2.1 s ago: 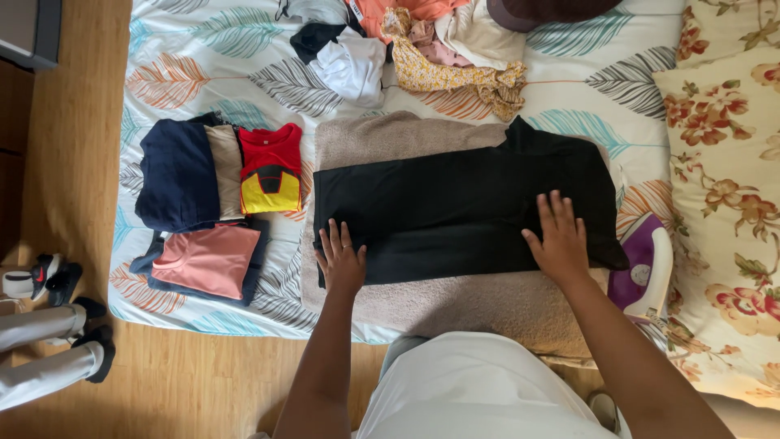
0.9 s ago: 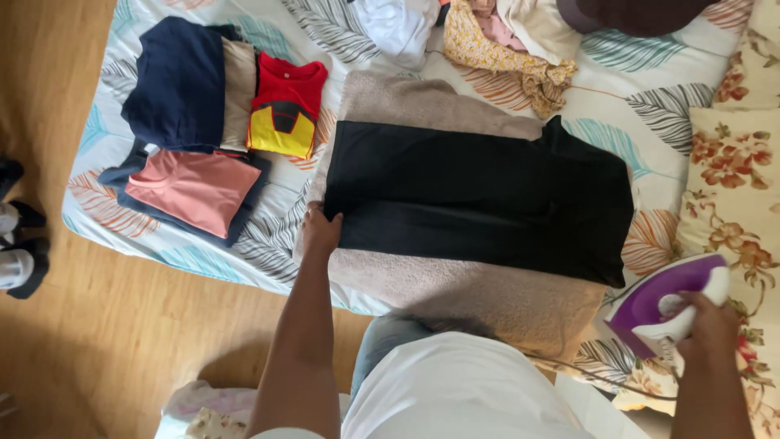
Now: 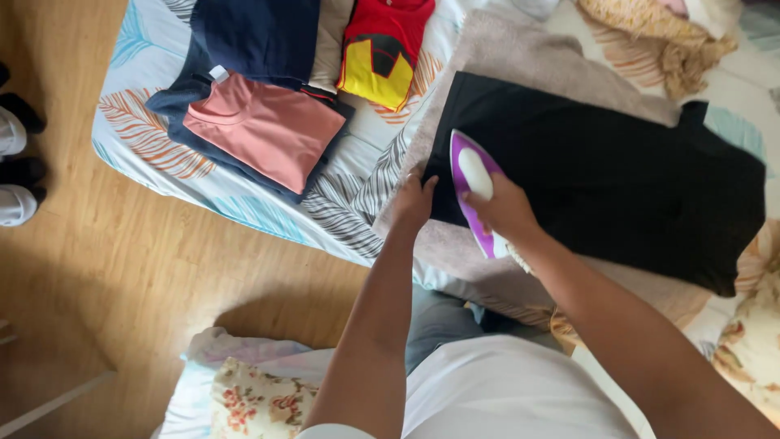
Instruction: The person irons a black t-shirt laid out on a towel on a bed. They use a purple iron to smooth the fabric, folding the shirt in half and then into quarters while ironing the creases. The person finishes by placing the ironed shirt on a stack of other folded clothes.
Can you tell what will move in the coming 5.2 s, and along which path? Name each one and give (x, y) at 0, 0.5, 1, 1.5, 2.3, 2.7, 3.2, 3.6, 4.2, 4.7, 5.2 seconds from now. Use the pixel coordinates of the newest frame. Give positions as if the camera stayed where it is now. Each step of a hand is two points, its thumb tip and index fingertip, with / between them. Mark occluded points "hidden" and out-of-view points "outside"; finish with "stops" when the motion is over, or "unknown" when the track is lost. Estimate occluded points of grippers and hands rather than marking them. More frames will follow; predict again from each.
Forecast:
purple and white iron: (480, 193) (460, 204) (446, 199) (515, 205) (527, 236) (572, 249) (551, 196) (570, 196) (540, 232) (617, 248) (616, 266)
left hand: (437, 176)/(423, 175) (436, 174)/(429, 181) (429, 169)/(427, 178) (426, 170)/(415, 169) (438, 182)/(423, 180) (435, 186)/(428, 185) (460, 182)/(429, 183) (469, 183)/(439, 178) (469, 184)/(447, 173) stops
right hand: (463, 196)/(478, 196) (456, 214)/(469, 220) (448, 212)/(463, 213) (507, 212)/(526, 212) (519, 219)/(531, 217) (570, 223)/(574, 227) (556, 167)/(565, 168) (572, 166)/(579, 169) (545, 216)/(554, 211) (612, 237)/(619, 245) (589, 251)/(598, 257)

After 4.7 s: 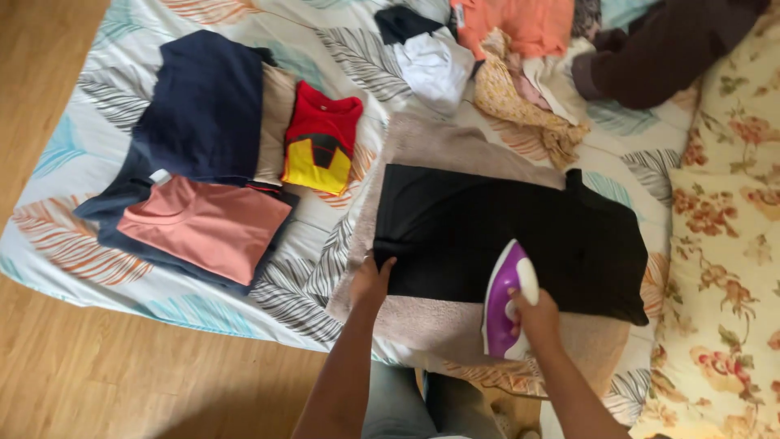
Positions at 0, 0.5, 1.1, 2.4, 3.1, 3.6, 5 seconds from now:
purple and white iron: (509, 300) (500, 312) (549, 330) (553, 311) (549, 314) (510, 295) (533, 287)
left hand: (394, 258)/(373, 256) (390, 257)/(370, 252) (368, 259)/(358, 266) (448, 291)/(444, 257) (447, 293)/(443, 260) (446, 291)/(441, 258) (439, 240)/(436, 210)
right hand: (512, 291)/(519, 298) (497, 306)/(506, 311) (549, 328)/(556, 329) (557, 304)/(560, 312) (546, 309)/(553, 316) (503, 290)/(512, 296) (537, 280)/(536, 291)

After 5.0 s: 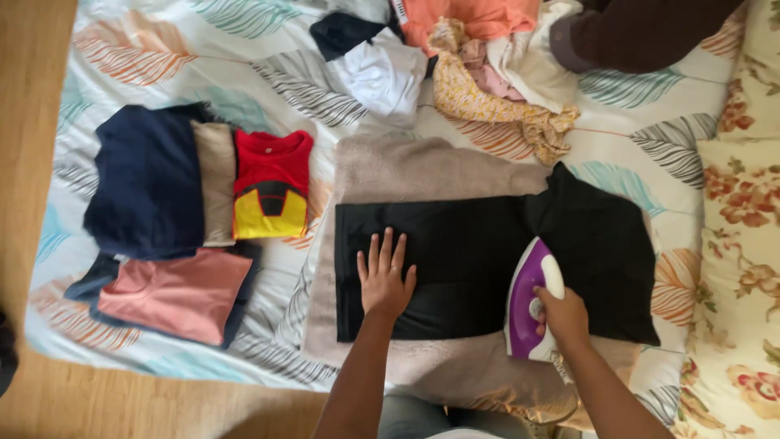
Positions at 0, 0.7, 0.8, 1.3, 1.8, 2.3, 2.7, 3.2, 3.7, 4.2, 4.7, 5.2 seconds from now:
purple and white iron: (534, 301) (544, 289) (542, 286) (558, 292) (480, 330) (438, 371) (516, 355) (498, 374) (530, 350) (619, 372) (636, 358) (622, 363)
left hand: (413, 266)/(403, 235) (420, 273)/(409, 242) (419, 268)/(407, 239) (412, 290)/(398, 257) (378, 334)/(351, 315) (381, 334)/(373, 322) (382, 324)/(376, 323) (385, 316)/(373, 312) (364, 320)/(356, 311) (354, 317)/(339, 312) (494, 303)/(485, 285) (569, 303)/(547, 277)
right hand: (537, 294)/(540, 305) (547, 288)/(553, 286) (550, 293)/(557, 291) (570, 291)/(571, 299) (482, 339)/(495, 314) (430, 376)/(452, 353) (517, 344)/(531, 344) (489, 372)/(503, 356) (519, 345)/(540, 339) (615, 367)/(626, 367) (638, 344)/(645, 355) (626, 351)/(617, 345)

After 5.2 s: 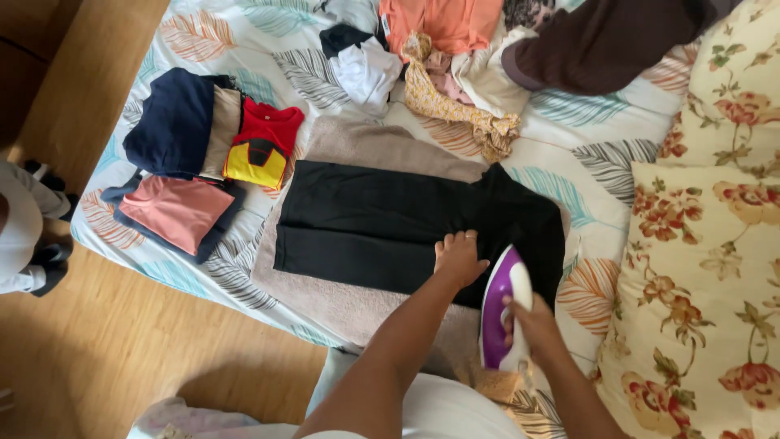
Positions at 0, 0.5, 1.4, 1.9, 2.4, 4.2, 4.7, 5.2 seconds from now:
purple and white iron: (506, 310) (454, 308) outside outside (77, 257) (421, 256) (405, 279) (405, 279)
black t-shirt: (420, 229) (420, 229) (420, 229) (420, 229) (420, 229) (420, 229) (420, 229) (454, 221)
left hand: (483, 258)/(470, 234) (474, 260)/(465, 247) (394, 258)/(395, 234) (391, 263)/(396, 240) (376, 259)/(389, 235) (366, 251)/(333, 215) (349, 233)/(309, 219) (338, 226)/(320, 223)
right hand: (508, 296)/(508, 296) (501, 302)/(506, 308) (491, 310)/(504, 321) (486, 308)/(501, 316) (519, 312)/(523, 319) (590, 298)/(594, 315) unknown

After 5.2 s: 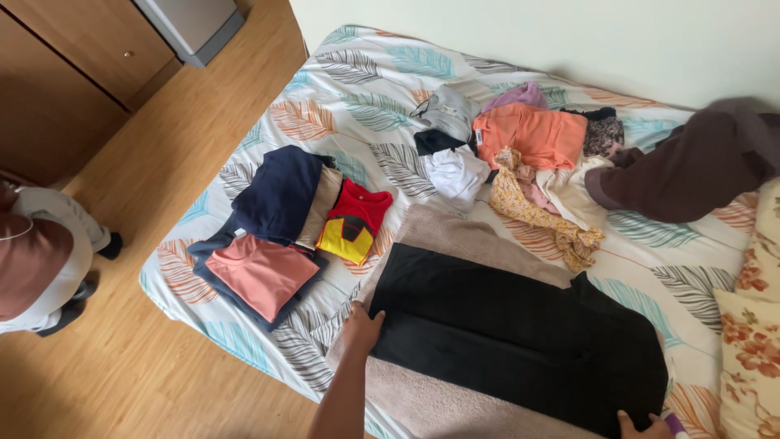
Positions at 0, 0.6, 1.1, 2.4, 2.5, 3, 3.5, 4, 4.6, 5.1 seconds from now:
purple and white iron: (674, 423) (674, 423) (674, 423) (674, 423) (674, 423) (674, 423) (674, 423) (674, 423) outside outside
black t-shirt: (522, 334) (512, 349) (514, 353) (495, 378) (491, 375) (503, 381) (509, 362) (512, 399) stops
left hand: (381, 313)/(361, 306) (377, 307)/(366, 302) (377, 301)/(375, 275) (336, 318)/(343, 295) (335, 318)/(340, 299) (414, 325)/(402, 296) (454, 347)/(447, 310) (450, 343)/(445, 305) (432, 328)/(417, 294) (403, 311)/(392, 307)
right hand: (620, 413)/(651, 416) outside outside outside outside (634, 431)/(654, 421) (634, 371)/(620, 348) (695, 438)/outside outside outside

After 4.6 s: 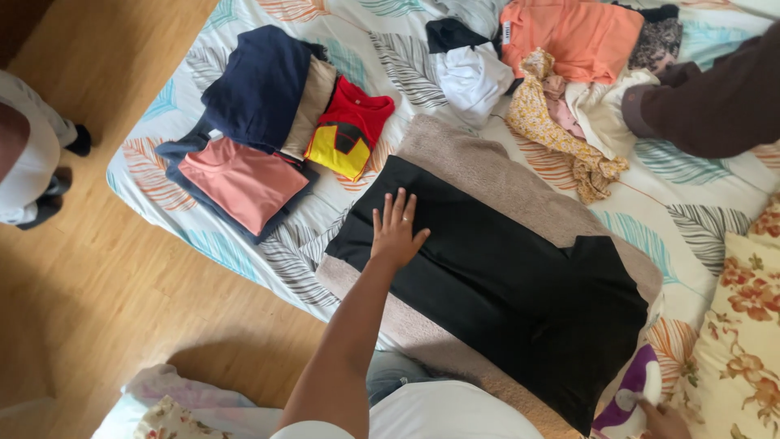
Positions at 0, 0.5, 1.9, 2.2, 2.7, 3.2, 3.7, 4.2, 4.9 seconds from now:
purple and white iron: (630, 396) (637, 411) (391, 173) (469, 193) (771, 387) outside (770, 435) (712, 386) outside
left hand: (425, 233)/(410, 196) (395, 213)/(383, 209) (386, 221)/(382, 218) (387, 219)/(383, 219) (396, 233)/(383, 212) (556, 318)/(556, 292) (592, 297)/(586, 267) (584, 282)/(580, 281) (591, 288)/(591, 272)
right hand: (639, 399)/(647, 415) (667, 423)/(662, 416) (528, 276)/(529, 283) (539, 275)/(541, 283) (662, 369)/(658, 371) (675, 357)/(674, 363) (646, 360)/(643, 342) (616, 337)/(621, 339) (647, 301)/(640, 310)

